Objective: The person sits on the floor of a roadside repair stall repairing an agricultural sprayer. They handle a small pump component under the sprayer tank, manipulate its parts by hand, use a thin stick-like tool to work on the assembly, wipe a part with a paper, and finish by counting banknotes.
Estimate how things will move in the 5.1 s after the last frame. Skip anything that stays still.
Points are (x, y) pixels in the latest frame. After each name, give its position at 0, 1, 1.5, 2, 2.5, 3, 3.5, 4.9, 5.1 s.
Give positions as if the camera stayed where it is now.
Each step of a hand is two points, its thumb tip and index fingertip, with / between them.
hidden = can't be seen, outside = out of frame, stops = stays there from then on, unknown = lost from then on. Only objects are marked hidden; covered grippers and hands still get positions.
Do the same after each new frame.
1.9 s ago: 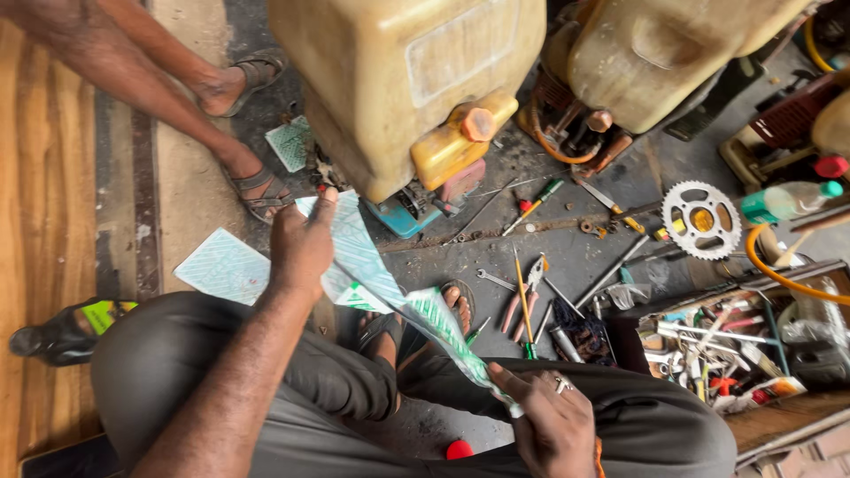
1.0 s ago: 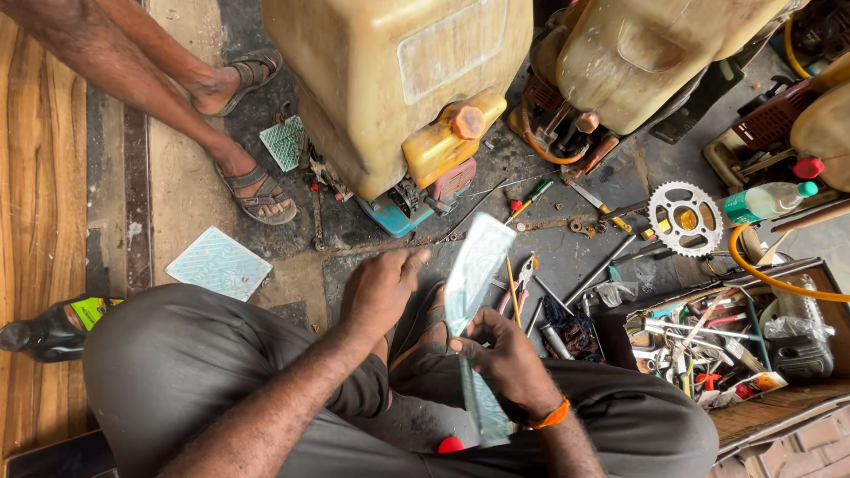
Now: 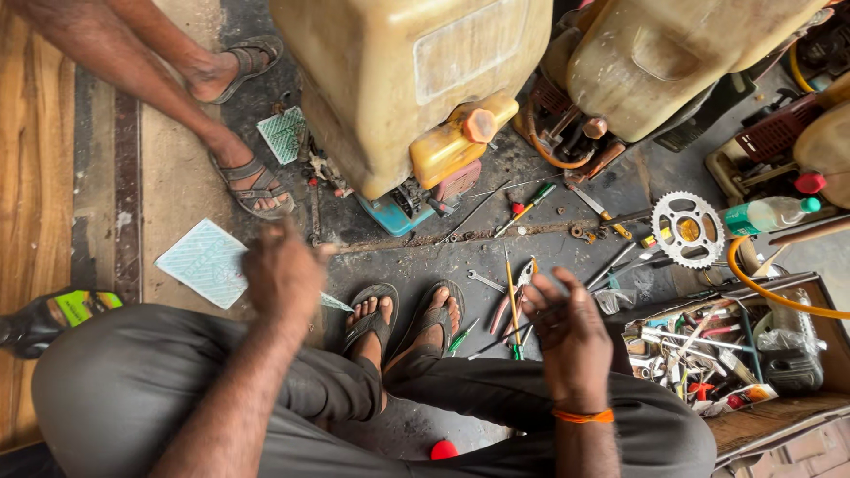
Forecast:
green-and-white printed plastic packet: (332, 301) (303, 313) stops
thin black cable with metal tip: (501, 340) (427, 266) (366, 245) (381, 241) (384, 245) (309, 200) (317, 218) (314, 221) (333, 242)
left hand: (327, 250)/(287, 217) (417, 269)/(427, 277) (374, 246)/(379, 248) (399, 257)/(397, 250) (407, 256)/(411, 253) (359, 186)/(356, 184) (369, 191)/(369, 193) stops
right hand: (582, 295)/(559, 274) (470, 255)/(454, 251) (424, 268)/(425, 262) (414, 258)/(416, 256) (428, 264)/(430, 259) (443, 290)/(448, 284) (419, 304)/(425, 299) (423, 296)/(429, 291) (420, 255)/(425, 247)

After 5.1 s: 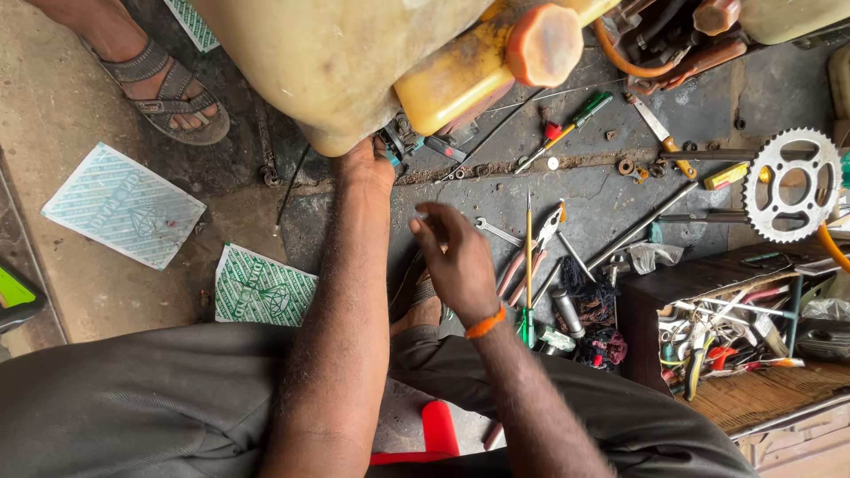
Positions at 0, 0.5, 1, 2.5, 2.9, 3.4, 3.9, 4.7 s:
thin black cable with metal tip: (295, 175) (292, 189) (292, 183) (263, 159) (284, 145) stops
left hand: (342, 99)/(350, 97) (362, 108)/(362, 101) (376, 116)/(364, 107) (355, 108)/(355, 99) (379, 116)/(366, 113) (417, 145)/(395, 125) (421, 141)/(401, 131) (415, 133)/(389, 107)
right hand: (413, 225)/(420, 208) (385, 148)/(392, 133) (431, 248)/(440, 204) (444, 324)/(452, 295) (438, 180)/(441, 148) (434, 148)/(432, 121) (429, 152)/(421, 129) (426, 139)/(414, 120)

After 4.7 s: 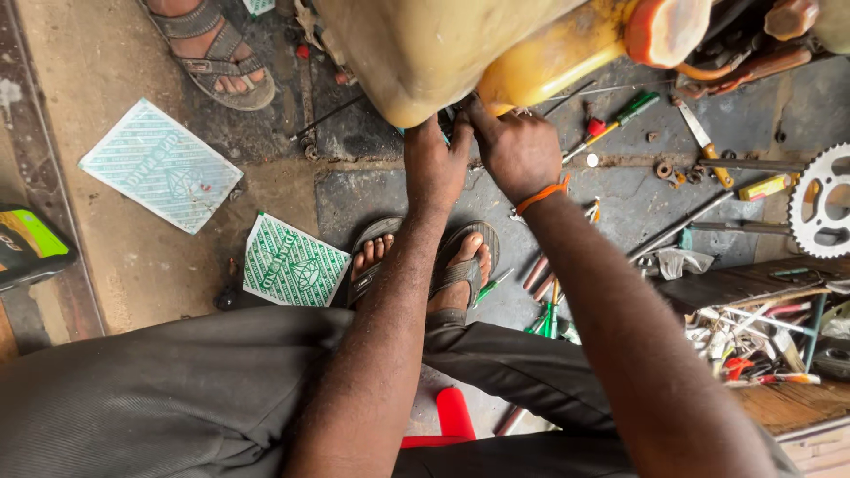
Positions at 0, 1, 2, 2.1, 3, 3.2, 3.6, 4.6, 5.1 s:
left hand: (467, 116)/(442, 87) (470, 136)/(459, 114) (444, 121)/(412, 120) (460, 117)/(410, 107) (469, 120)/(440, 112) (471, 123)/(442, 117) (471, 117)/(443, 96) (479, 101)/(456, 109) (475, 105)/(455, 104)
right hand: (477, 123)/(467, 102) (470, 138)/(469, 98) (469, 127)/(472, 108) (472, 127)/(473, 108) (483, 129)/(475, 106) (485, 129)/(476, 106) (479, 130)/(473, 112) (477, 143)/(467, 132) (484, 151)/(474, 111)

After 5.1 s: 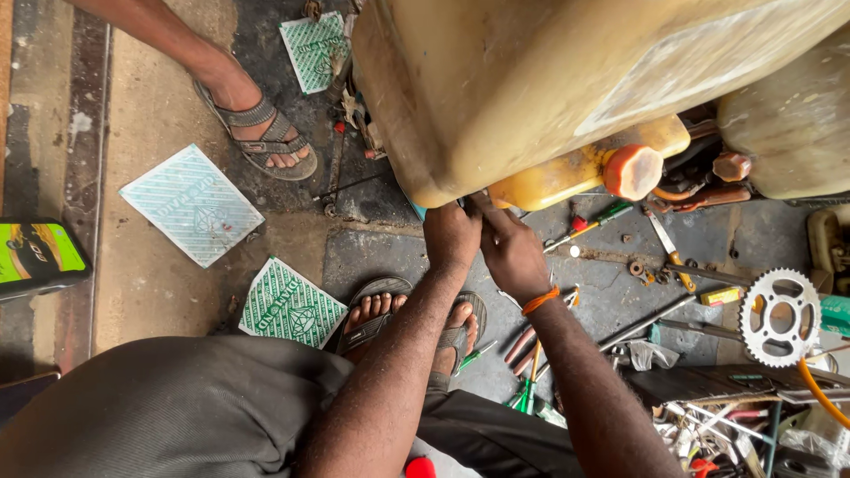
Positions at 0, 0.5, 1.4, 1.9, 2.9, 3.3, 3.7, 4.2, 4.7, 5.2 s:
thin black cable with metal tip: (352, 185) (355, 182) (354, 182) (360, 185) hidden hidden (350, 197) (331, 176) (348, 192) (348, 206)
left hand: (480, 192)/(462, 189) (483, 192)/(463, 191) (436, 171)/(433, 170) (417, 145)/(431, 135) (428, 153)/(420, 144) (435, 157)/(422, 150) (445, 159)/(430, 141) (437, 166)/(425, 153) (431, 166)/(422, 157) (442, 156)/(419, 146)
right hand: (483, 232)/(479, 198) (495, 233)/(476, 193) (483, 255)/(501, 214) outside/(693, 459) outside outside outside stops

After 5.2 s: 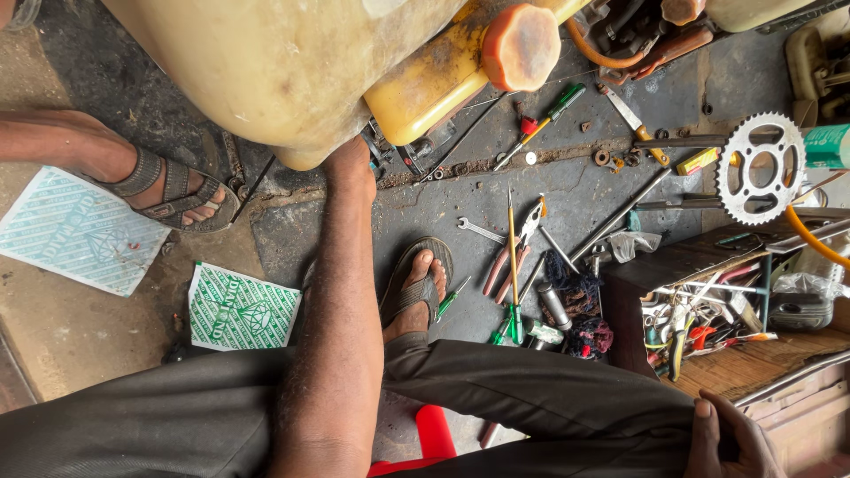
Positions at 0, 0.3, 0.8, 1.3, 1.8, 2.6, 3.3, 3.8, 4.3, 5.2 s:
thin black cable with metal tip: (258, 183) (271, 191) (290, 196) (299, 190) (276, 186) (247, 179) (258, 171) (272, 233) (303, 373) (303, 373)
backpack sprayer with cream tank and yellow fuel tank: (319, 61) (319, 61) (319, 61) (319, 61) (319, 61) (319, 61) (319, 61) outside (296, 19) hidden
left hand: (343, 93)/(318, 87) (352, 100)/(323, 88) (352, 93)/(332, 74) (356, 96)/(335, 80) (345, 96)/(321, 83) (334, 95)/(335, 93) (270, 120)/(283, 114) unknown
right hand: (703, 405)/(706, 402) (707, 407)/(710, 405) (707, 414)/(710, 409) (709, 407)/(710, 403) (707, 403)/(710, 400) (696, 376)/(698, 374) (681, 347)/(685, 347) (681, 331)/(684, 324) (673, 325)/(679, 314) (615, 346)/(615, 313)

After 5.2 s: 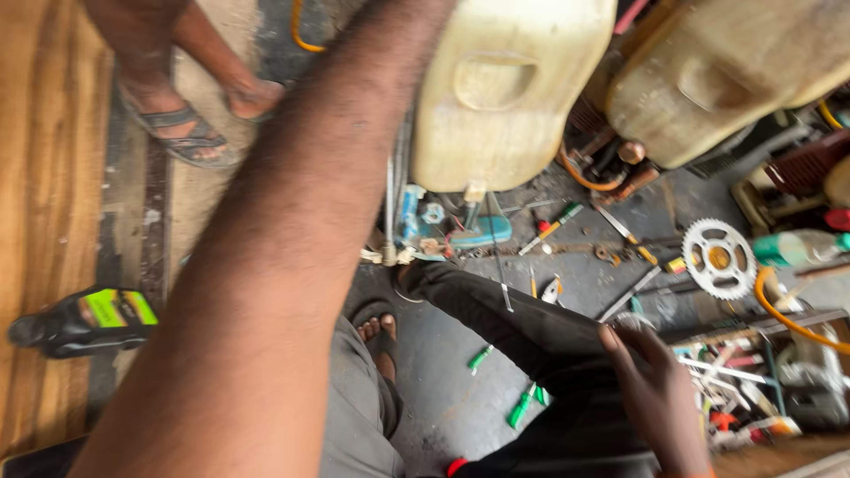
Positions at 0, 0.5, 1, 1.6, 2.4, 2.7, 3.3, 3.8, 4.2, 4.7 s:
green-and-white printed plastic packet: (315, 336) (315, 336) (315, 336) (315, 336) (315, 336) (315, 336) (315, 336) (315, 336) (221, 290) (317, 334)
thin black cable with metal tip: (499, 263) (489, 271) (484, 265) (470, 243) (467, 237) hidden hidden hidden hidden hidden
small black lever part: hidden hidden hidden hidden hidden hidden (239, 389) (252, 376) (139, 314) (197, 264)
right hand: (608, 332)/(610, 322) (486, 190)/(461, 192) (484, 266)/(485, 258) (476, 244)/(472, 235) (488, 251)/(490, 245) (492, 286)/(488, 259) (514, 304)/(514, 283) (511, 331)/(521, 309) (489, 321)/(498, 297) (398, 288)/(391, 264)

